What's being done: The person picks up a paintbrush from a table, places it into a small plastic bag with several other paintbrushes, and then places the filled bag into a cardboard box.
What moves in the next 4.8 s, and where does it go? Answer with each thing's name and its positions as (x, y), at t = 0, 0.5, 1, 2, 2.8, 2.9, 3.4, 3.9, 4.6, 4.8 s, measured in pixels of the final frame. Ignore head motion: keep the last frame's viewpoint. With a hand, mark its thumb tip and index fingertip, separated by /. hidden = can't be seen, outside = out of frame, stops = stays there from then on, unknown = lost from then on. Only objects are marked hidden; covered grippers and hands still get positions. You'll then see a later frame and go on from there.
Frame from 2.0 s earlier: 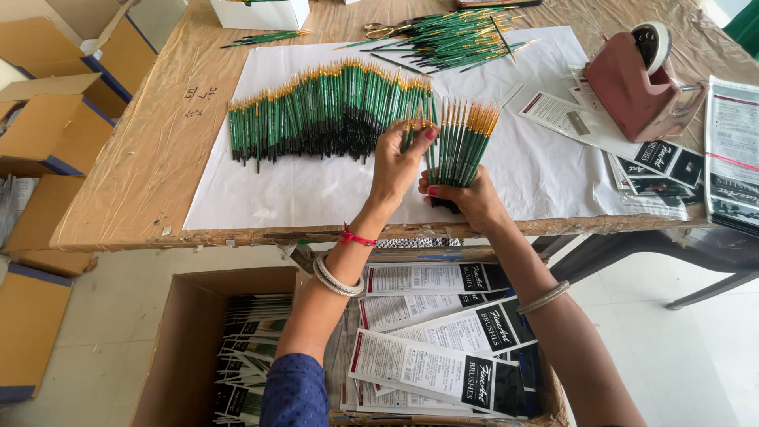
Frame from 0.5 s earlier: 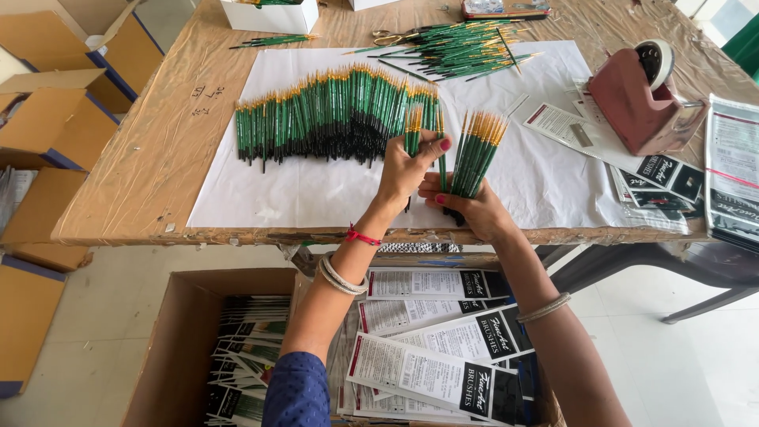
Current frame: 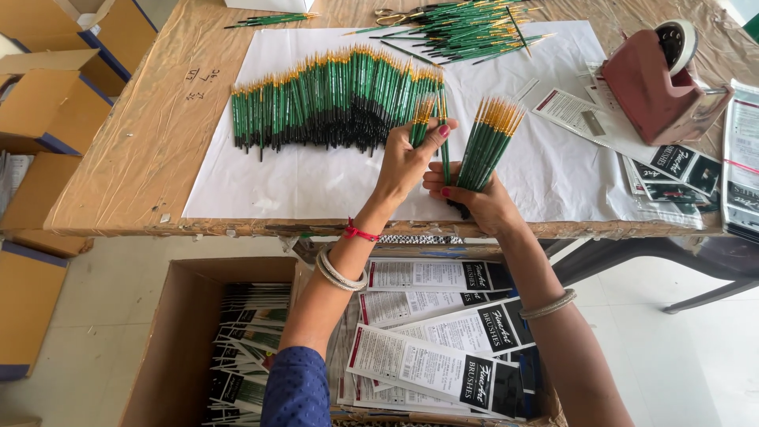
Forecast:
large bunch of green paintbrushes: (484, 154) (481, 156) (480, 157) (478, 154) (481, 155) (481, 155) (482, 144) (486, 135) (471, 149) (474, 149)
small bunch of green paintbrushes: (417, 135) (424, 137) (424, 136) (434, 130) (431, 132) (434, 136) (384, 163) (207, 176) (209, 172) (202, 175)
left hand: (447, 129)/(455, 125) (452, 134)/(454, 126) (455, 136)/(453, 128) (470, 133)/(467, 133) (458, 127)/(464, 138) (467, 134)/(466, 137) (398, 161)/(385, 185) (242, 186)/(207, 182) (234, 157)/(214, 140) (364, 147)/(375, 145)
right hand: (441, 190)/(434, 168) (441, 192)/(436, 174) (441, 194)/(434, 175) (441, 190)/(435, 170) (442, 192)/(433, 172) (443, 190)/(436, 172) (451, 168)/(440, 175) (481, 148)/(470, 168) (450, 175)/(441, 171) (452, 174)/(443, 170)

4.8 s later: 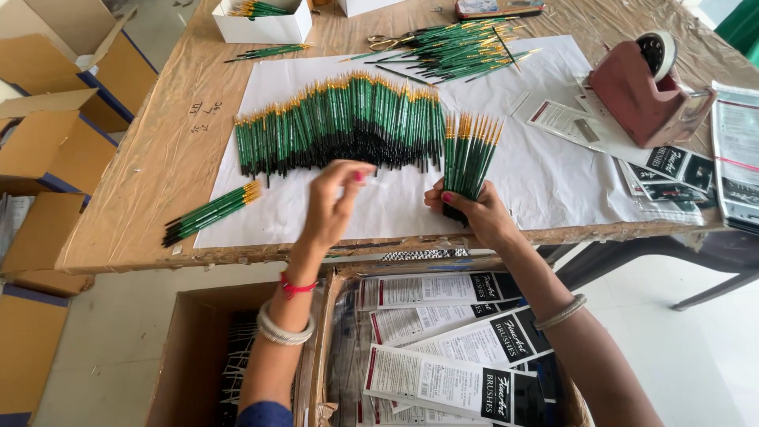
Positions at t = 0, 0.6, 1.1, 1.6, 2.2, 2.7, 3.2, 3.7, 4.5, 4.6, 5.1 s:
large bunch of green paintbrushes: (466, 166) (454, 168) (455, 171) (453, 170) (455, 168) (456, 182) (478, 164) (474, 164) (467, 162) stops
single green paintbrush: hidden hidden hidden hidden hidden (383, 100) (346, 179) hidden hidden hidden hidden
left hand: (361, 173)/(371, 170) (466, 196)/(466, 184) (463, 197)/(467, 184) (462, 195)/(465, 186) (443, 175)/(448, 153) (392, 99)/(399, 99) (335, 178)/(342, 178) (427, 106)/(436, 95) (474, 186)/(488, 173) (473, 184)/(488, 171) (476, 193)/(486, 175)
right hand: (447, 192)/(438, 188) (441, 202)/(434, 200) (436, 205)/(433, 196) (435, 207)/(430, 197) (436, 204)/(428, 192) (435, 212)/(425, 203) (454, 193)/(445, 190) (451, 193)/(443, 187) (451, 196)/(448, 184) (450, 196)/(447, 184) (444, 204)/(439, 197)

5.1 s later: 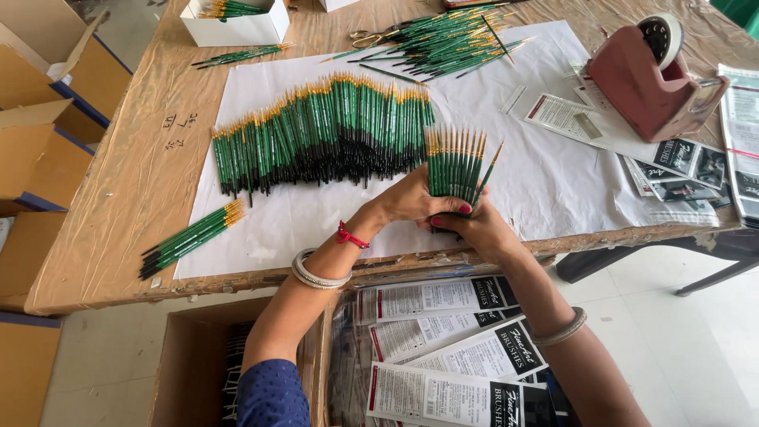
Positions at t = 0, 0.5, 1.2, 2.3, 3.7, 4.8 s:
large bunch of green paintbrushes: (453, 177) (465, 174) (433, 231) (463, 177) stops
left hand: (468, 210)/(477, 190) (443, 160)/(440, 153) (418, 139)/(426, 137) (471, 209)/(484, 193) (468, 207)/(488, 194) (472, 214)/(483, 197)
right hand: (434, 218)/(429, 211) (437, 215)/(429, 202) (422, 246)/(407, 237) (441, 213)/(435, 210) (440, 217)/(438, 202) (441, 214)/(442, 199)

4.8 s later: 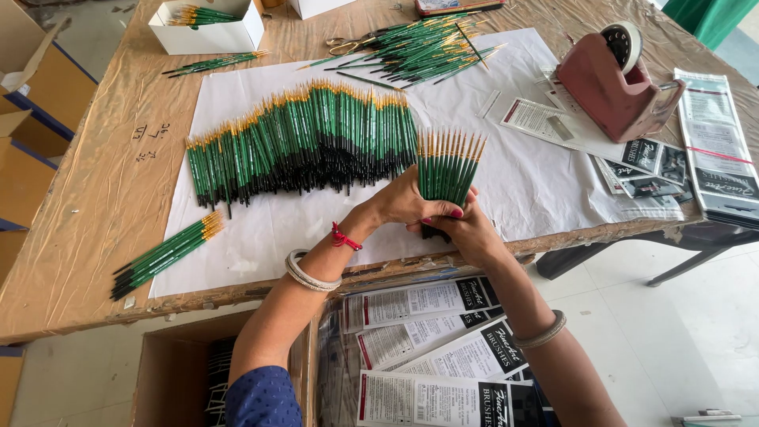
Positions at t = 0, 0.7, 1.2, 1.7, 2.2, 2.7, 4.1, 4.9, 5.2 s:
large bunch of green paintbrushes: (446, 179) (452, 181) (456, 182) (456, 184) (450, 184) (453, 183) (419, 229) (449, 182) (453, 182)
left hand: (459, 215)/(469, 198) (462, 214)/(460, 201) (453, 170)/(465, 163) (456, 178)/(463, 167) (461, 195)/(463, 183) (451, 182)/(457, 171) (418, 89)/(425, 82) (471, 182)/(475, 176) (471, 179)/(478, 174)
right hand: (428, 216)/(428, 201) (426, 217)/(424, 206) (431, 215)/(418, 206) (429, 220)/(418, 206) (428, 224)/(422, 208) (430, 221)/(420, 210) (410, 248)/(403, 251) (429, 217)/(421, 212) (433, 218)/(425, 213)

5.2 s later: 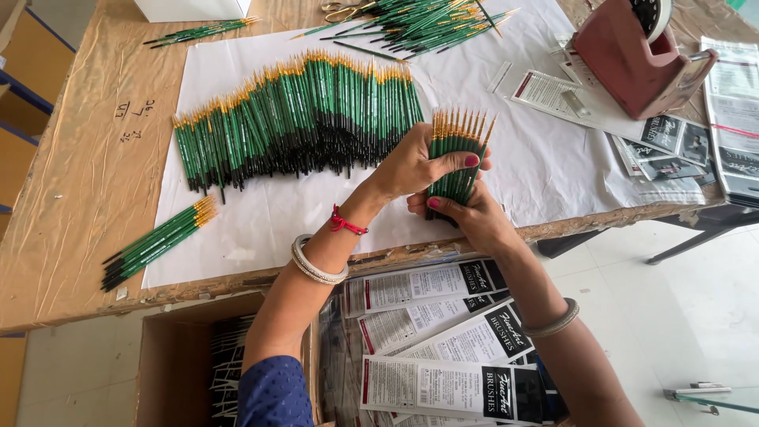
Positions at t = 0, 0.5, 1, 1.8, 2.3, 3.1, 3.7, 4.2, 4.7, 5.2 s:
left hand: (475, 161)/(482, 155) (473, 158)/(484, 152) (429, 118)/(482, 142) (468, 145)/(477, 149) (475, 173)/(483, 153) (472, 164)/(478, 153) (474, 161)/(484, 152) (463, 160)/(484, 152) (466, 156)/(481, 148) (466, 152)/(467, 154)

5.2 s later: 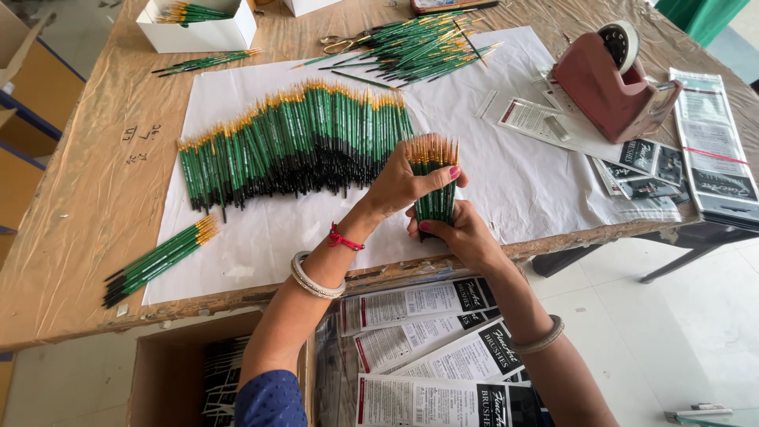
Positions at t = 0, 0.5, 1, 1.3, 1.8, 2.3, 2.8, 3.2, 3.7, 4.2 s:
large bunch of green paintbrushes: (434, 187) (455, 193) (457, 190) (450, 182) (445, 177) (448, 177) (455, 175) (460, 178) (461, 181) (461, 184)
left hand: (455, 171)/(455, 173) (380, 117)/(390, 113) (374, 66)/(389, 75) (468, 199)/(477, 189) (464, 207)/(470, 187) (466, 209)/(478, 193) (440, 148)/(440, 144) (425, 135)/(437, 136) (431, 141)/(439, 150) (437, 147)/(448, 153)
right hand: (422, 224)/(411, 216) (434, 223)/(426, 223) (436, 219)/(425, 222) (434, 210)/(426, 213) (431, 212)/(427, 212) (430, 214)/(425, 202) (432, 208)/(419, 200) (437, 207)/(419, 191) (435, 213)/(419, 194) (434, 215)/(416, 197)

